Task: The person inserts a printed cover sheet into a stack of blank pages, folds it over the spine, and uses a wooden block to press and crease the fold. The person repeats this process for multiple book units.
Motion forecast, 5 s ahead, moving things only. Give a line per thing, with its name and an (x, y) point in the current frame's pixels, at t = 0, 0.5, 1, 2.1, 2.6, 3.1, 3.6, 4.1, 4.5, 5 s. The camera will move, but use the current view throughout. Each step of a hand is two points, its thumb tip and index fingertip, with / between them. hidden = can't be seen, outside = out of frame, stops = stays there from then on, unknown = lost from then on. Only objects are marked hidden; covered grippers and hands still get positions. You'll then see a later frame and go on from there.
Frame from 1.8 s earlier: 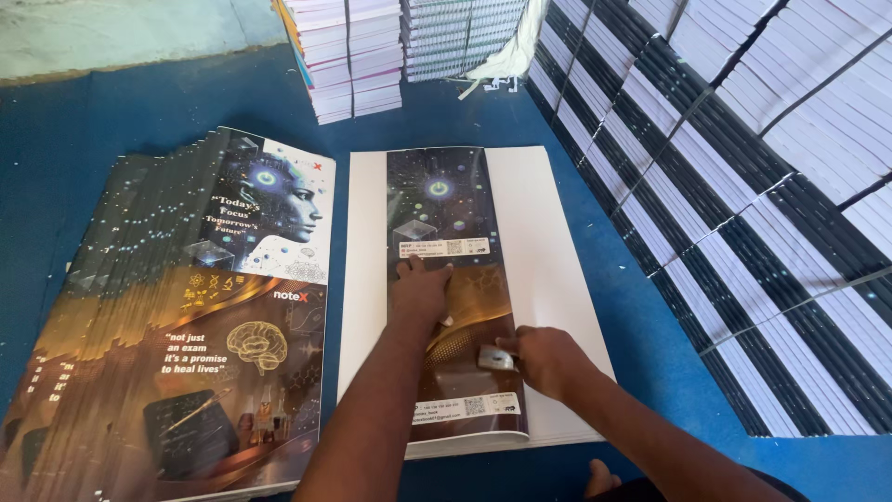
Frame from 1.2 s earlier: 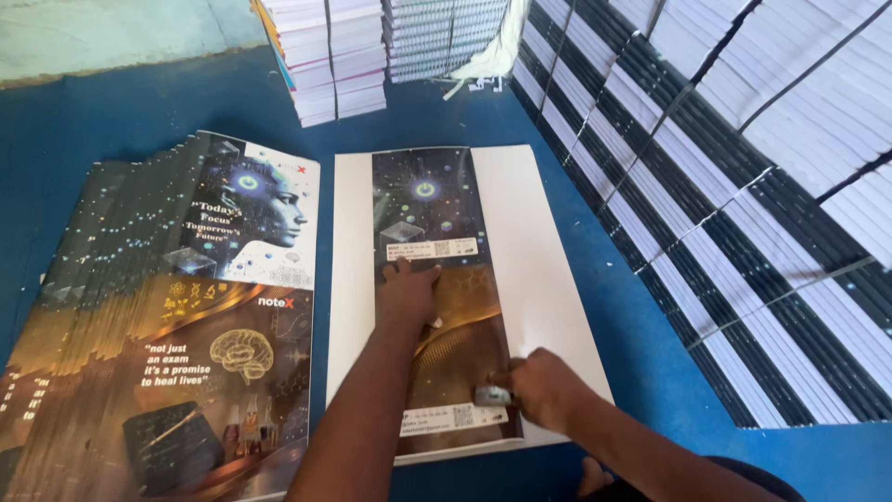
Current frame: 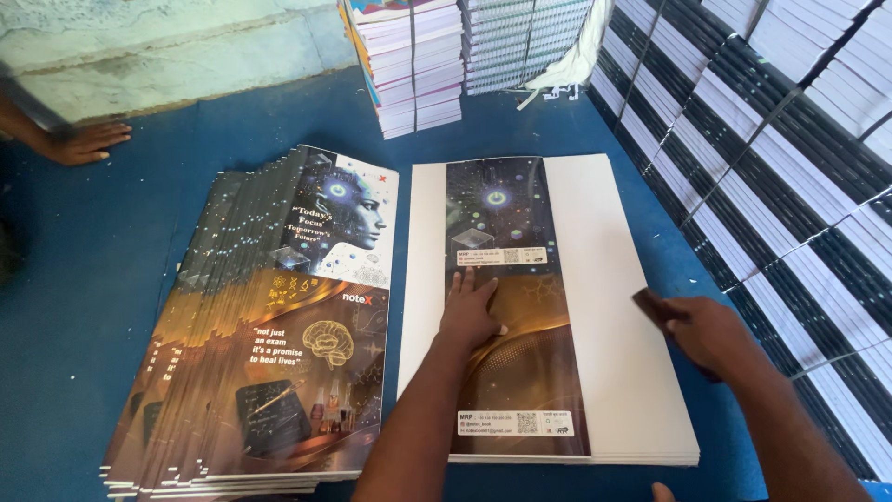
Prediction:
brown wooden block: (669, 323) (686, 347) stops
printed notebook cover sheet: (513, 293) (511, 293) (509, 294) (461, 270) (380, 273) (335, 289) (328, 302) (317, 295) stops
printed notebook cover sheet: (602, 287) (602, 287) (602, 287) (602, 287) (602, 287) (602, 287) (521, 302) (521, 304) (518, 304) (530, 309)
left hand: (505, 335)/(495, 278) (505, 335)/(495, 278) (502, 333)/(490, 293) (487, 273)/(481, 276) (348, 252)/(338, 257) (281, 293)/(279, 266) (311, 320)/(277, 287) (377, 334)/(375, 317) (390, 331)/(372, 316) (407, 341)/(398, 318)
right hand: (671, 325)/(663, 307) (613, 318)/(622, 297) (562, 343)/(564, 323) (549, 352)/(541, 322) (584, 336)/(599, 312) (623, 347)/(654, 345) (621, 342)/(655, 341) (632, 327)/(647, 323) (647, 322)/(654, 309) (656, 312)/(658, 296)

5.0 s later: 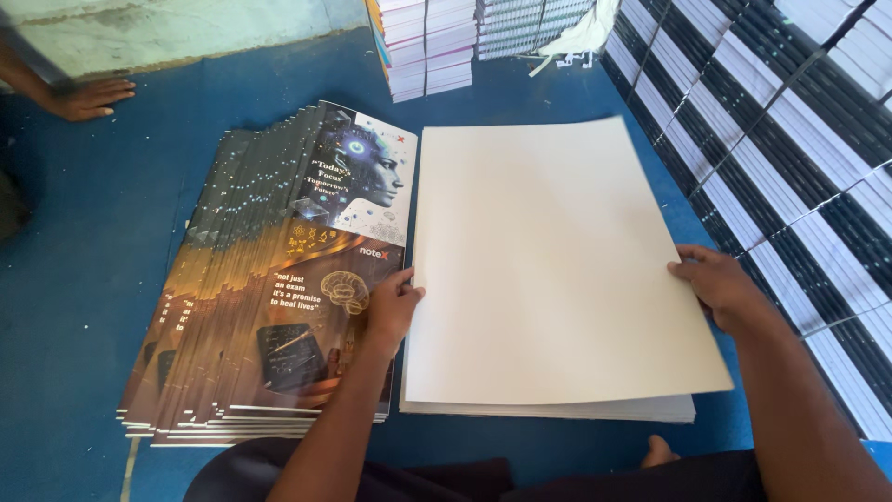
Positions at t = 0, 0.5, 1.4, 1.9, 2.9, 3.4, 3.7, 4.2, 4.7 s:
printed notebook cover sheet: (546, 259) (573, 259) (560, 258) (571, 244) (533, 246) (525, 244) (526, 247) stops
left hand: (424, 292)/(416, 272) (454, 288)/(444, 267) (477, 298)/(464, 273) (469, 299)/(468, 294) (485, 264)/(483, 274) (478, 259)/(475, 270) (477, 265)/(472, 279) (470, 276)/(459, 270) (464, 277)/(456, 269)
right hand: (670, 267)/(673, 255) (682, 232)/(685, 222) (594, 261)/(594, 225) (545, 292)/(541, 255) (494, 304)/(494, 272) (536, 243)/(559, 201) (535, 249)/(561, 208) (525, 254)/(553, 210) (521, 255)/(550, 211)

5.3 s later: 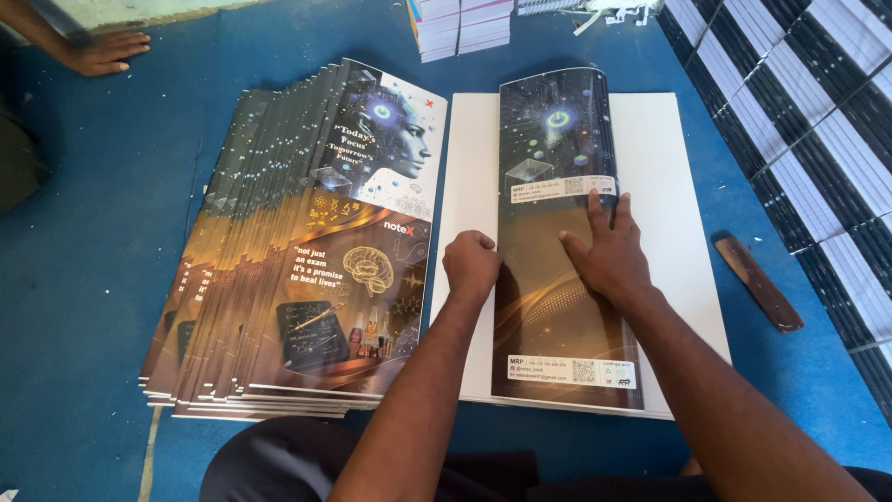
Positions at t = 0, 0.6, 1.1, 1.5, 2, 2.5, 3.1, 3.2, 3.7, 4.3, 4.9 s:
brown wooden block: (758, 282) (758, 282) (758, 282) (758, 282) (758, 282) (751, 276) (743, 269) (736, 256) (611, 253) (610, 249) (616, 204)
left hand: (490, 255)/(490, 247) (503, 251)/(508, 236) (538, 268)/(526, 251) (552, 268)/(541, 221) (549, 266)/(557, 219) (549, 273)/(558, 216) stops
right hand: (563, 235)/(596, 189) (561, 239)/(593, 192) (561, 243)/(591, 199) (563, 242)/(591, 203) (562, 247)/(587, 209) (678, 240)/(686, 212) (736, 281)/(756, 283) (728, 262)/(745, 260) (630, 264)/(610, 234) (631, 268)/(612, 235) (630, 220)/(618, 187)

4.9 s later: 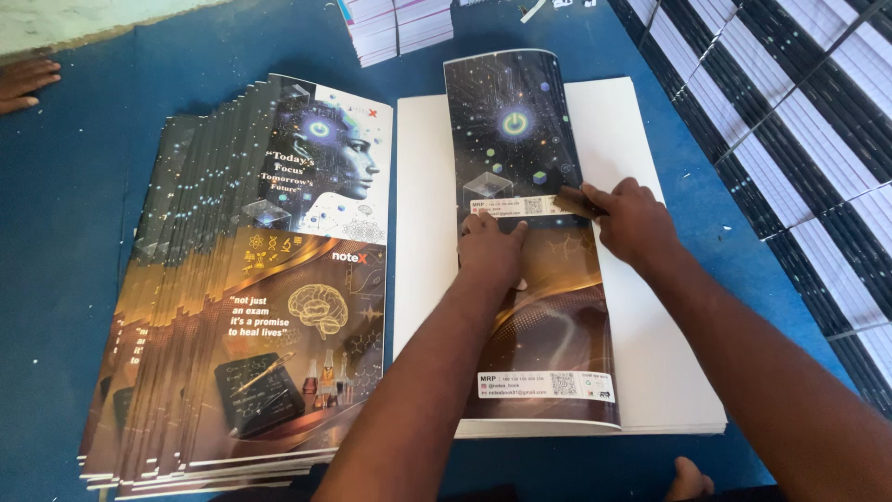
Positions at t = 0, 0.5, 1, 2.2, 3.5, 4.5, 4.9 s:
brown wooden block: (584, 205) (580, 159) (575, 118) (569, 91) (582, 221) (597, 325) (601, 353)
left hand: (519, 286)/(524, 222) (515, 266)/(522, 222) (517, 281)/(520, 220) (517, 281)/(518, 215) (519, 265)/(527, 213) (522, 272)/(526, 212) (524, 281)/(526, 214)
right hand: (599, 221)/(584, 187) (600, 174)/(583, 143) (591, 137)/(583, 109) (587, 110)/(574, 85) (593, 219)/(578, 207) (618, 329)/(588, 303) (621, 357)/(592, 331)

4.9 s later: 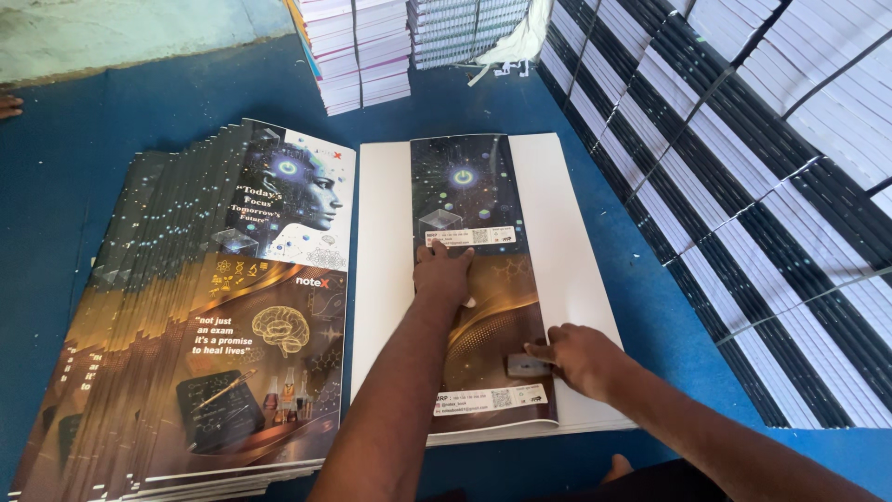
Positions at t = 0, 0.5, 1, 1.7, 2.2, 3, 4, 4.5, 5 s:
brown wooden block: (534, 365) (538, 407) (541, 413) (629, 293) (661, 303) stops
printed notebook cover sheet: (477, 272) (477, 272) (479, 271) (478, 269) (479, 268) (474, 266) (424, 268) (351, 262) (304, 268)
left hand: (469, 308)/(471, 249) (470, 310)/(471, 248) (471, 307)/(472, 247) (472, 308)/(471, 247) (471, 308)/(470, 247) (497, 275)/(484, 266) (447, 247)/(442, 252) (329, 226)/(320, 231) (259, 243)/(252, 235)
right hand: (552, 372)/(528, 350) (557, 396)/(533, 387) (563, 410)/(558, 406) (632, 299)/(629, 272) (581, 296)/(602, 270) (521, 325)/(523, 311) (541, 323)/(565, 298) (561, 326)/(597, 317) (565, 326)/(603, 319)

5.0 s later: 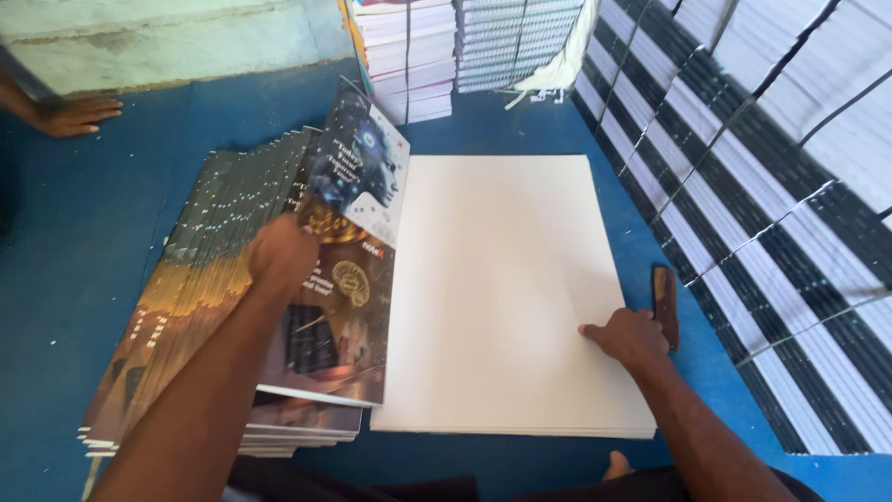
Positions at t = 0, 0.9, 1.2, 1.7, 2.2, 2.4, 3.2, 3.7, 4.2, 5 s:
printed notebook cover sheet: (346, 254) (325, 263) (326, 268) (326, 271) (319, 263) stops
printed notebook cover sheet: (507, 282) (504, 282) (506, 281) (507, 282) (509, 279) (507, 274) (523, 282) (534, 286) (547, 289) (538, 289)
left hand: (309, 230)/(304, 225) (283, 248)/(270, 247) (279, 258)/(260, 245) (314, 278)/(273, 232) (335, 269)/(324, 260) (362, 278)/(356, 280) (401, 300)/(392, 291) (410, 305)/(403, 287) (430, 307)/(419, 286) (431, 308)/(430, 288)
right hand: (580, 329)/(617, 326) (584, 331)/(650, 300) (584, 331)/(634, 312) (604, 314)/(623, 311) (613, 301)/(622, 295) (620, 301)/(628, 296) (626, 289)/(634, 295) (646, 276)/(641, 264) (652, 259)/(650, 244) (611, 260)/(619, 234)

